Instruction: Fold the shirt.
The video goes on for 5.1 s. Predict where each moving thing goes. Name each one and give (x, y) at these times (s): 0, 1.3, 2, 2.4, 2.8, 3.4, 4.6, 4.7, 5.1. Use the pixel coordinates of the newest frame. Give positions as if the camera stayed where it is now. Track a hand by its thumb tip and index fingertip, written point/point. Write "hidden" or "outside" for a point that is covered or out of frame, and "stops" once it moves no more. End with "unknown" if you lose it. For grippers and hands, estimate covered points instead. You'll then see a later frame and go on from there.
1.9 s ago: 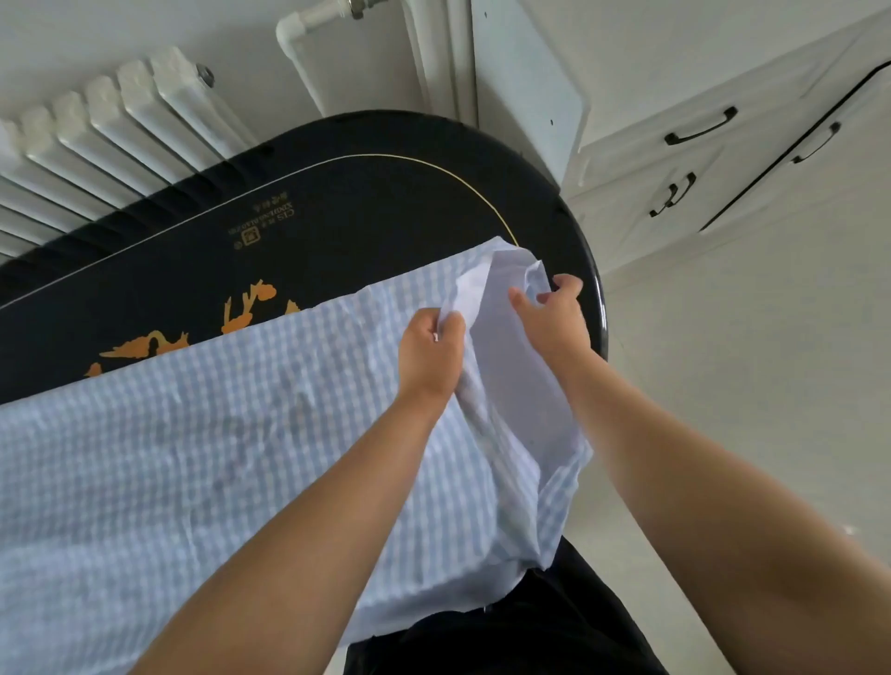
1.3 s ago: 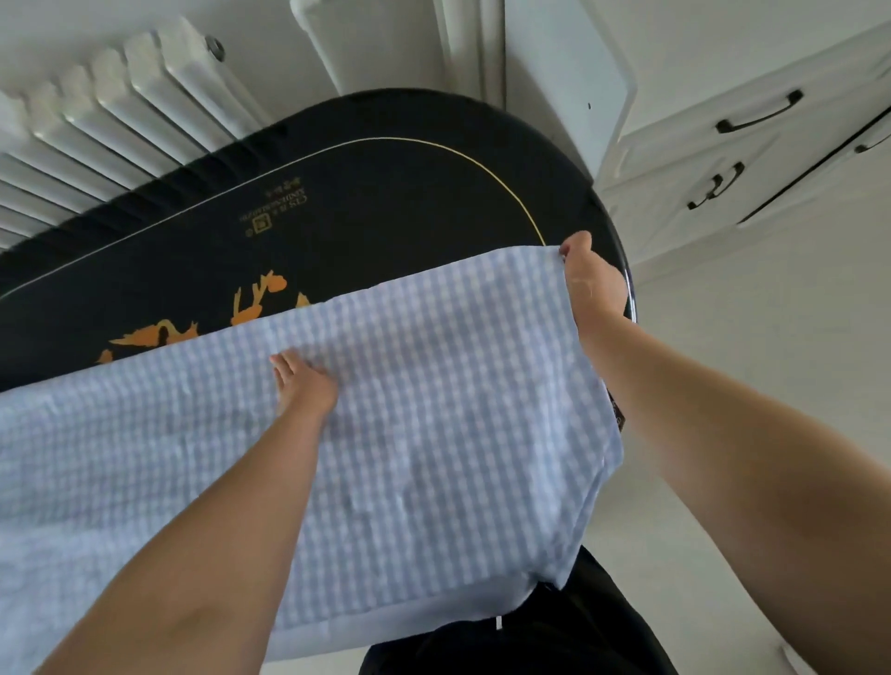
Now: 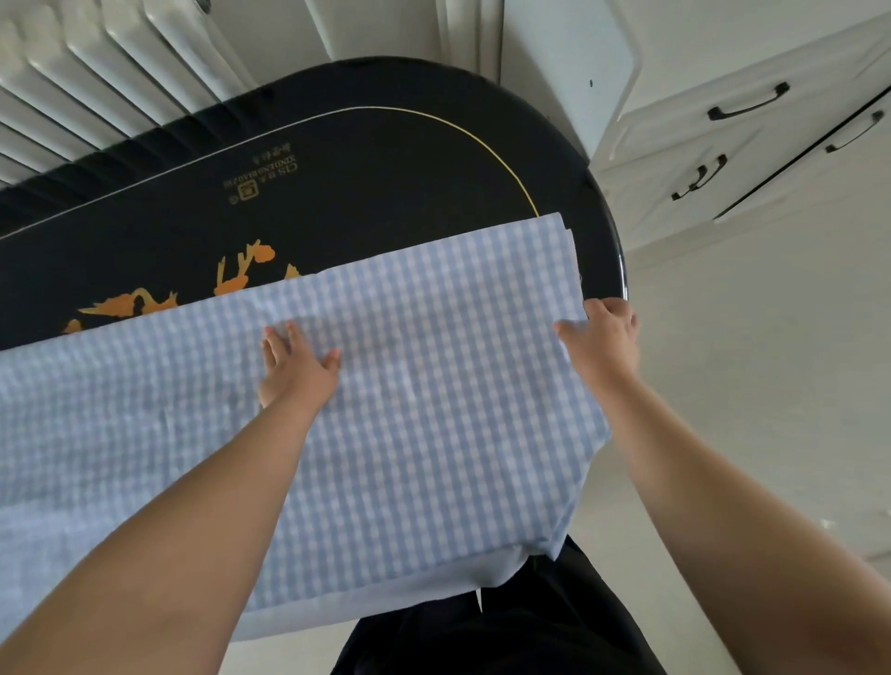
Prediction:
blue and white checked cloth (shirt): (265, 438) (230, 405) (205, 413) (179, 412) (201, 413) (200, 423) (189, 434) (188, 434) (194, 422)
left hand: (333, 348)/(287, 322) (393, 455)/(412, 409) (337, 405)/(349, 403) (403, 452)/(430, 409) (408, 491)/(433, 445) (370, 512)/(380, 471) (322, 523)/(363, 465) (311, 527)/(359, 464) (303, 525)/(352, 468)
right hand: (562, 323)/(571, 325) (537, 429)/(558, 390) (586, 403)/(599, 401) (553, 383)/(547, 382) (522, 335)/(524, 338) (607, 389)/(607, 397) (589, 388)/(586, 384) (593, 389)/(591, 390) (625, 397)/(624, 388)

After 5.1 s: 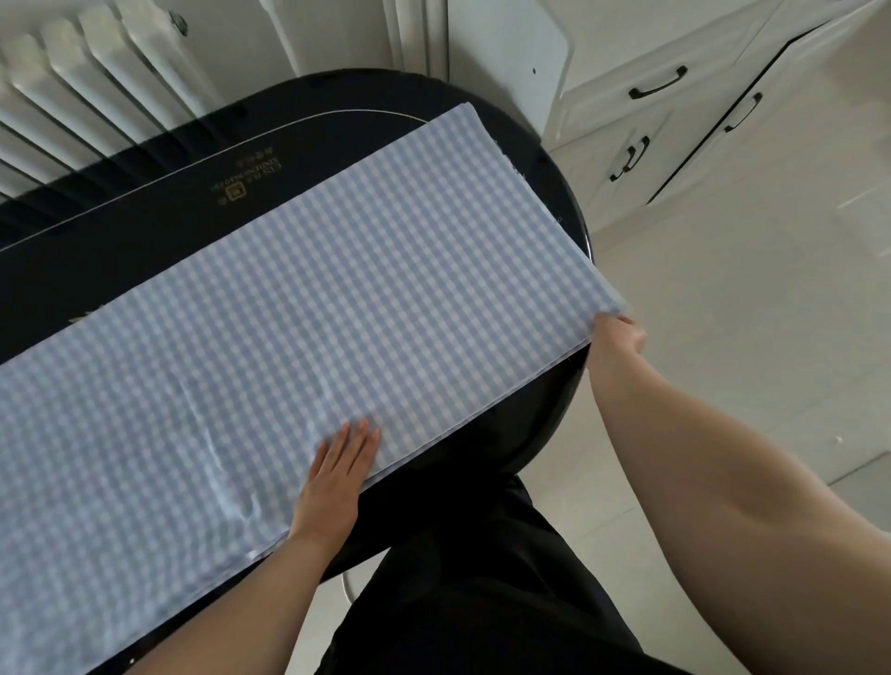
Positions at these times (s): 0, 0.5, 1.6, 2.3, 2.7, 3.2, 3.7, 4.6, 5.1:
blue and white checked cloth (shirt): (216, 390) (228, 382) (181, 429) (149, 462) (151, 465) (155, 467) (135, 482) (212, 421) (225, 418)
left hand: (328, 487)/(369, 427) (392, 465)/(349, 415) (298, 461)/(318, 452) (292, 487)/(273, 477) (194, 599)/(192, 611) outside/(68, 658) outside (149, 621)/(128, 582) (195, 610)/(181, 578)
right hand: (604, 319)/(602, 317) (595, 251)/(601, 253) (368, 438)/(350, 426) (337, 511)/(348, 480) (302, 542)/(255, 519) (298, 541)/(227, 528) (297, 544)/(229, 530) (208, 522)/(230, 516) (269, 488)/(265, 489)

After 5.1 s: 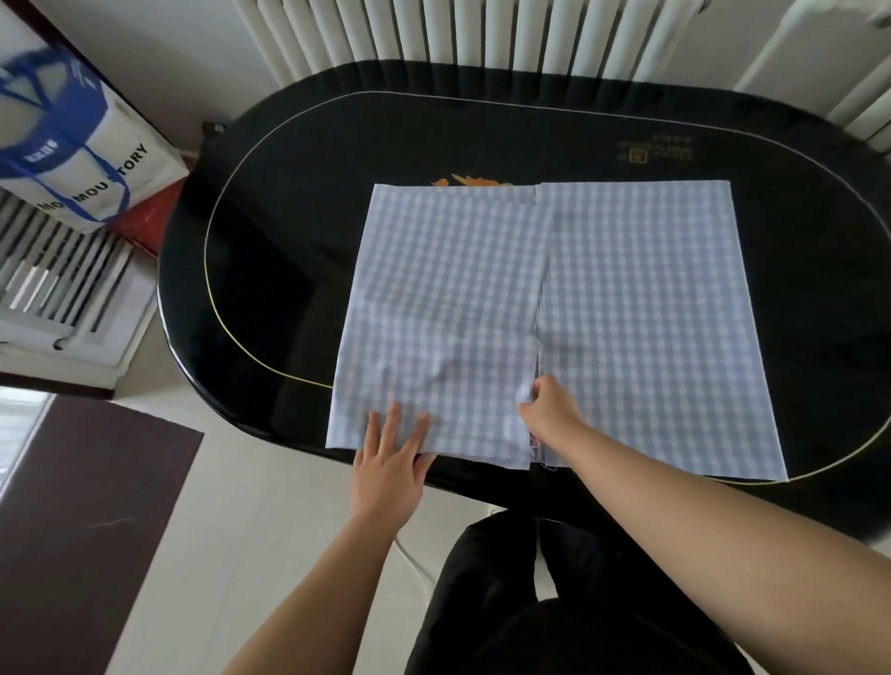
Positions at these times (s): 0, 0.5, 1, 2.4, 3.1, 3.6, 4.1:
blue and white checked cloth (shirt): (546, 327) (543, 322) (542, 321) (548, 316) (552, 317) (637, 308) (648, 306)
left hand: (431, 449)/(424, 416) (458, 387)/(430, 340) (459, 399)/(446, 352) (455, 466)/(494, 424) (375, 405)/(362, 396) (656, 393)/(660, 367) (749, 417)/(741, 409)
right hand: (527, 404)/(530, 403) (512, 288)/(520, 306) (526, 280)/(531, 282) (534, 456)/(513, 416) (551, 497)/(533, 454) (744, 357)/(704, 366) (718, 361)/(721, 377)

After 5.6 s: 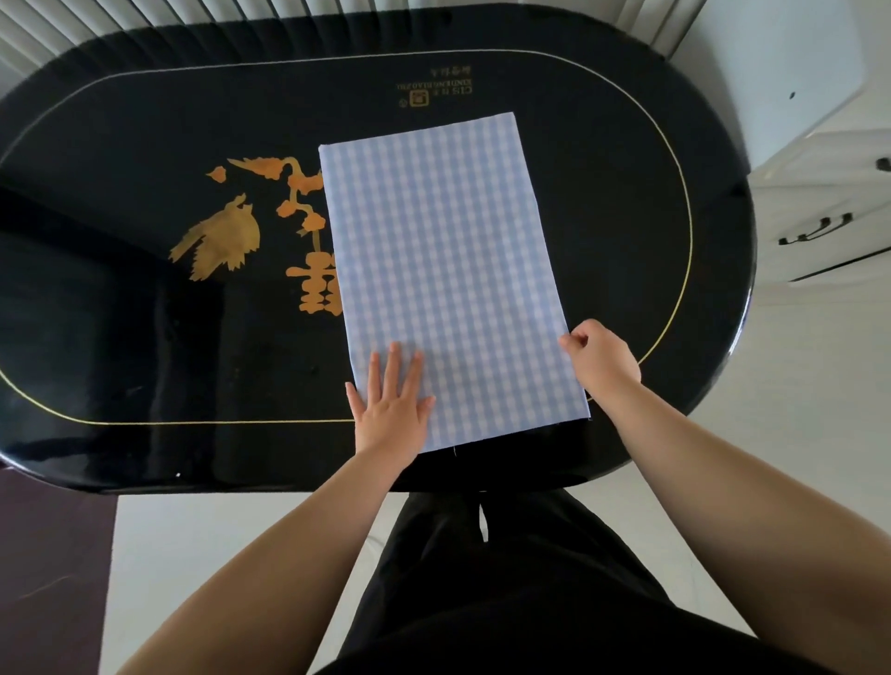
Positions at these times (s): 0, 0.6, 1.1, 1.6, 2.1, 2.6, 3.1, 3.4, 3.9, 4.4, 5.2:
blue and white checked cloth (shirt): (448, 278) (448, 277) (448, 277) (448, 277) (444, 275) (448, 260) (461, 319) (466, 338) (466, 347) (470, 341) (471, 323)
left hand: (429, 391)/(412, 347) (431, 395)/(415, 350) (417, 386)/(412, 358) (421, 380)/(418, 349) (366, 398)/(387, 357) (365, 365)/(372, 369) (353, 356)/(359, 397) (359, 360)/(358, 398) (357, 369)/(357, 405) (360, 361)/(361, 391) (360, 365)/(364, 336)
right hand: (567, 333)/(575, 347) (574, 350)/(592, 310) (559, 363)/(577, 299) (560, 330)/(530, 293) (560, 335)/(532, 309) (562, 341)/(544, 323) (570, 366)/(569, 391) (578, 396)/(568, 428) (558, 414)/(523, 379) (561, 444)/(543, 370) (562, 376)/(558, 354)

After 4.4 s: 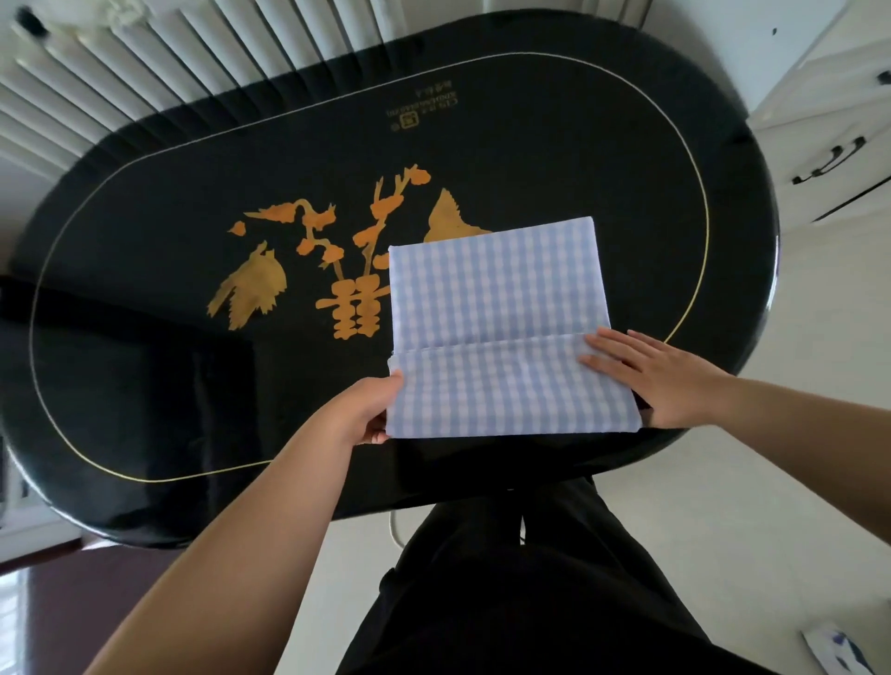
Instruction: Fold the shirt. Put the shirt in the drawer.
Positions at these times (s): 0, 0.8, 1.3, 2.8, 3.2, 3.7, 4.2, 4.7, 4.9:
blue and white checked cloth (shirt): (504, 334) (501, 317) (517, 339) (520, 362) (588, 353) outside outside outside (879, 67)
left hand: (402, 373)/(408, 402) (402, 377)/(400, 349) (405, 346)/(409, 373) (501, 351)/(470, 303) (559, 356)/(530, 316) (879, 299)/(875, 269) outside outside/(883, 86) (859, 73)/(857, 63)
right hand: (616, 419)/(582, 348) (603, 350)/(594, 329) (624, 316)/(641, 324) (599, 321)/(650, 331) (685, 311)/(691, 319) outside outside outside outside

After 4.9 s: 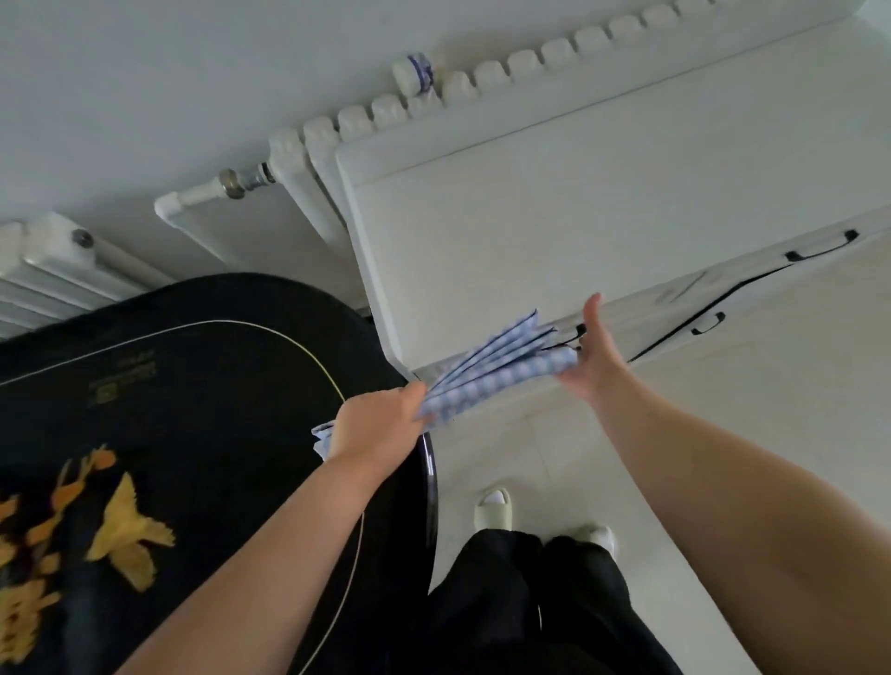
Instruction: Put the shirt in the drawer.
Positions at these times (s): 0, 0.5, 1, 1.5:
blue and white checked cloth (shirt): (452, 390) (495, 379) (597, 390) (581, 381)
white drawer with black handle: (564, 334) (578, 397) (591, 438) (593, 441)
left hand: (413, 413)/(407, 407) (440, 406)/(429, 402) (591, 396)/(573, 376) (526, 363)/(523, 317)
right hand: (586, 285)/(531, 330) (627, 372)/(591, 382) (639, 423)/(611, 425) (636, 435)/(614, 437)

